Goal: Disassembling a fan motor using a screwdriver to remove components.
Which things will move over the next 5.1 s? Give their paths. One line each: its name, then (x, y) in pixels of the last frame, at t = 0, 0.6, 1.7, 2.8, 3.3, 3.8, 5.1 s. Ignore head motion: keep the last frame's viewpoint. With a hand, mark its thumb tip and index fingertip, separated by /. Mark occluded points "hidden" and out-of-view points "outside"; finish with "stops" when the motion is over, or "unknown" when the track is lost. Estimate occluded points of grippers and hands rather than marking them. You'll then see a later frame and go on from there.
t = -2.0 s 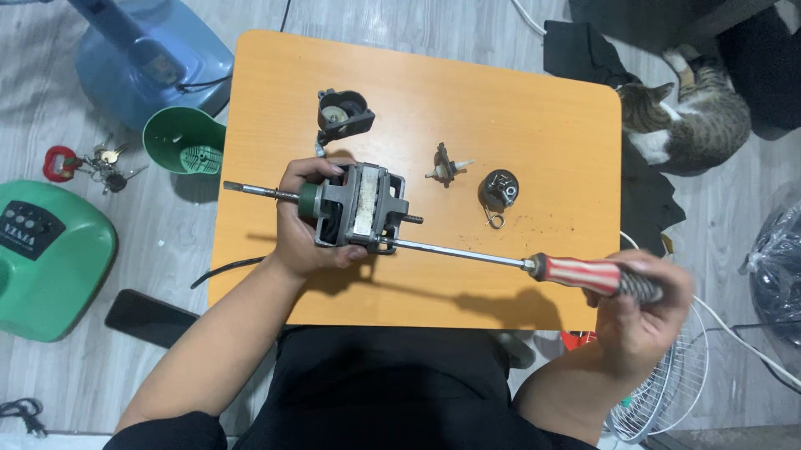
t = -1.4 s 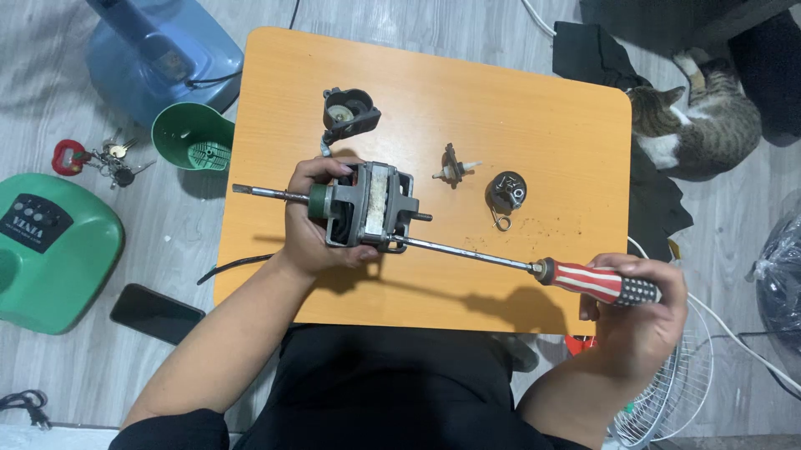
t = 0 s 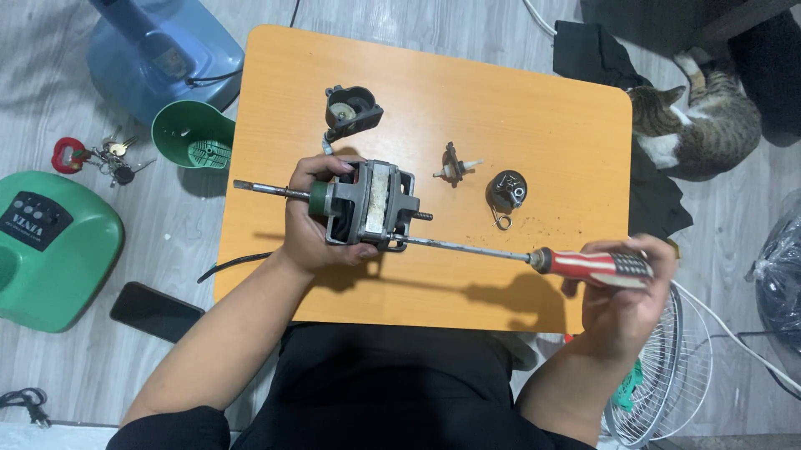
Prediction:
right hand: (636, 293)/(636, 242) (592, 296)/(650, 272) (597, 302)/(657, 269) (608, 308)/(674, 277) (591, 309)/(598, 304) (622, 294)/(636, 269) (576, 297)/(640, 273)

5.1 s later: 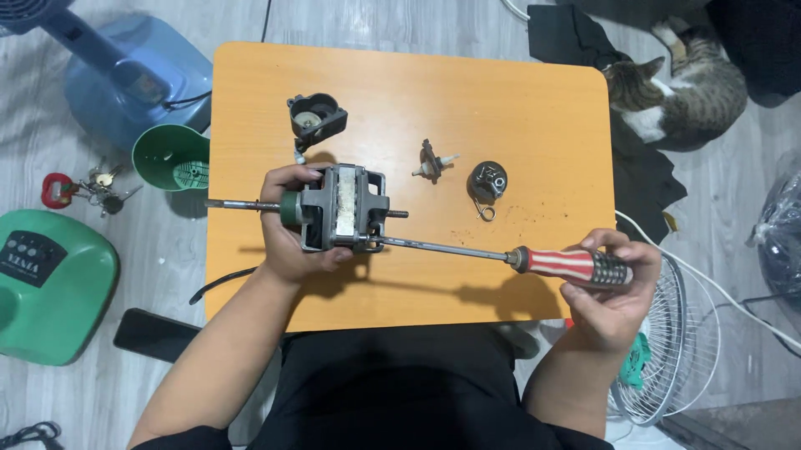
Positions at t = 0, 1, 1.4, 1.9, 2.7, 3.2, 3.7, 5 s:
grey fan motor with shaft: (338, 207) (344, 210) (344, 208) (341, 208) (347, 218) stops
screwdriver with stars-and-stripes handle: (511, 257) (513, 257) (531, 255) (461, 249) (463, 231) stops
left hand: (360, 256)/(315, 177) (366, 260)/(321, 179) (364, 257)/(322, 178) (362, 256)/(320, 177) (370, 265)/(326, 185) (372, 266)/(329, 189) (370, 267)/(327, 186) (366, 264)/(321, 188)
right hand: (566, 283)/(627, 254) (575, 282)/(612, 274) (591, 280)/(621, 274) (488, 287)/(494, 290) (374, 253)/(379, 245) (385, 253)/(384, 251) stops

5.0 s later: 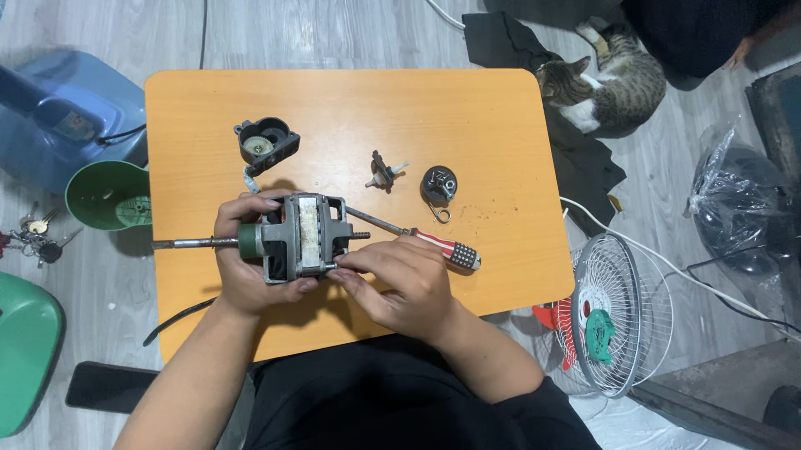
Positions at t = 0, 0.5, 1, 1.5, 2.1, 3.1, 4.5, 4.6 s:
screwdriver with stars-and-stripes handle: (412, 234) (412, 234) (412, 234) (412, 234) (412, 234) (412, 234) (488, 250) (514, 246)
dark gearbox housing with link arm: (267, 143) (267, 143) (267, 143) (267, 143) (267, 143) (267, 143) (278, 144) (283, 145)
small metal screw: (330, 265) (327, 266) (327, 265) (330, 265) (343, 265) (450, 196) hidden hidden
left hand: (325, 281)/(272, 209) (326, 282)/(272, 209) (327, 283)/(273, 208) (327, 281)/(273, 206) (332, 280)/(279, 204) (327, 279)/(276, 201) (320, 295)/(282, 213) (309, 294)/(282, 212)
right hand: (340, 269)/(340, 265) (332, 268)/(337, 266) (336, 268)/(336, 266) (337, 268)/(339, 273) (347, 273)/(351, 264) (462, 207)/(461, 201) (579, 266)/(582, 251) (592, 261)/(595, 248)

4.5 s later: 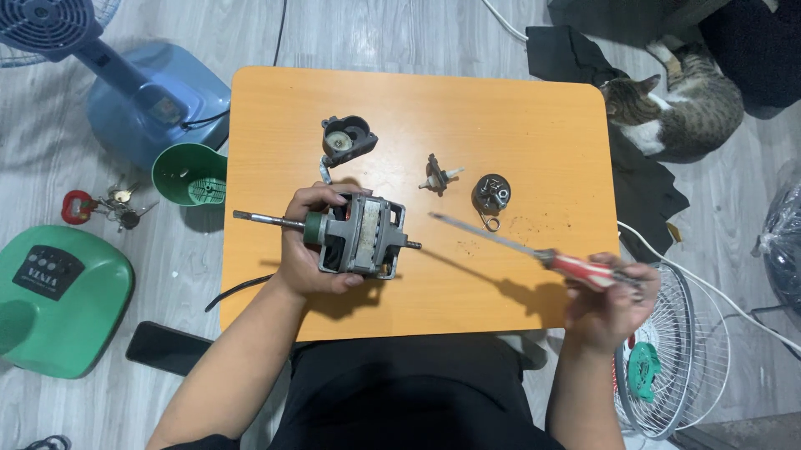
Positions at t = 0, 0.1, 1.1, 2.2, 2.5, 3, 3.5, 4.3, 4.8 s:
grey fan motor with shaft: (358, 235) (361, 237) (359, 243) (357, 243) (358, 244) (357, 245) (368, 253) (360, 244) (364, 253)
screwdriver with stars-and-stripes handle: (543, 256) (574, 253) (509, 249) (501, 253) (501, 253) (518, 252) (536, 261) (514, 246) (529, 252)
dark gearbox housing with link arm: (348, 139) (353, 140) (356, 144) (356, 144) (356, 144) (356, 144) (366, 151) (353, 147) (361, 151)
small metal screw: hidden hidden (394, 215) (393, 215) (394, 217) (398, 220) (411, 230) (399, 217) (405, 227)
left hand: (372, 284)/(344, 203) (362, 282)/(345, 203) (369, 295)/(368, 201) (368, 293)/(367, 201) (369, 295)/(367, 203) (367, 296)/(369, 205) (366, 302)/(374, 219) (368, 295)/(365, 201) (375, 303)/(375, 212)
right hand: (630, 284)/(634, 270) (646, 280)/(650, 267) (591, 260)/(589, 255) (578, 262)/(575, 258) (579, 263)/(576, 259) (618, 269)/(602, 252) (651, 304)/(678, 262) (633, 267)/(605, 225) (651, 276)/(646, 239)

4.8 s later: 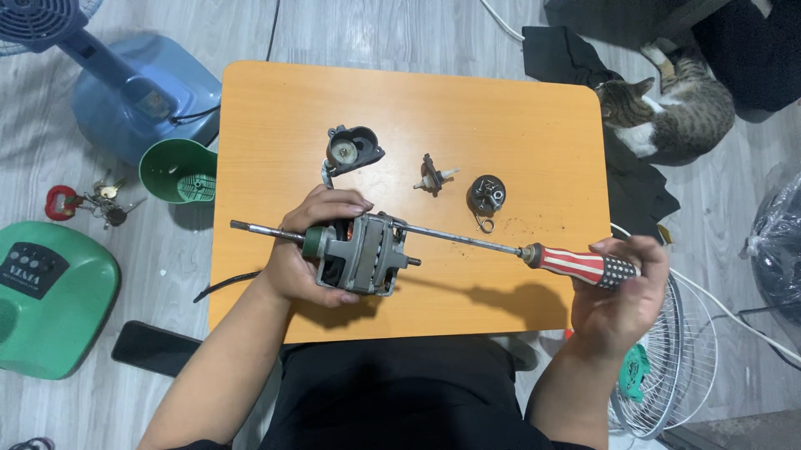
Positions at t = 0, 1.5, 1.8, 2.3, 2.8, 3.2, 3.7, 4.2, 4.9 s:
right hand: (644, 277)/(640, 240) (618, 300)/(658, 253) (618, 271)/(589, 234) (629, 270)/(597, 241) (622, 293)/(657, 253) (591, 283)/(609, 260) (627, 281)/(623, 237) (647, 285)/(642, 252) (626, 281)/(619, 256)

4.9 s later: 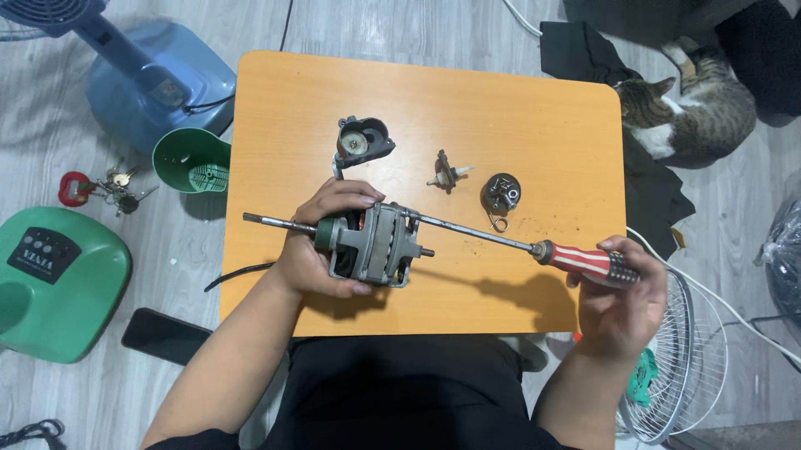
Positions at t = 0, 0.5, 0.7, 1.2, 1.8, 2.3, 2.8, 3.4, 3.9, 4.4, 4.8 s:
screwdriver with stars-and-stripes handle: (534, 250) (537, 255) (533, 251) (536, 257) (538, 250) (540, 260) (539, 247) (529, 258) (474, 257) (453, 274) (453, 274)
left hand: (368, 293)/(373, 207) (372, 295)/(379, 211) (370, 295)/(375, 208) (370, 298)/(375, 212) (365, 292)/(370, 205) (372, 296)/(377, 210) (374, 297)/(382, 213) stops
right hand: (637, 283)/(632, 258) (599, 289)/(636, 261) (634, 278)/(611, 241) (630, 270)/(631, 242) (601, 292)/(647, 256) (608, 288)/(638, 241) (643, 264)/(626, 240) (579, 299)/(599, 297) (494, 300)/(498, 299) (417, 229)/(417, 218) (425, 217)/(424, 227)

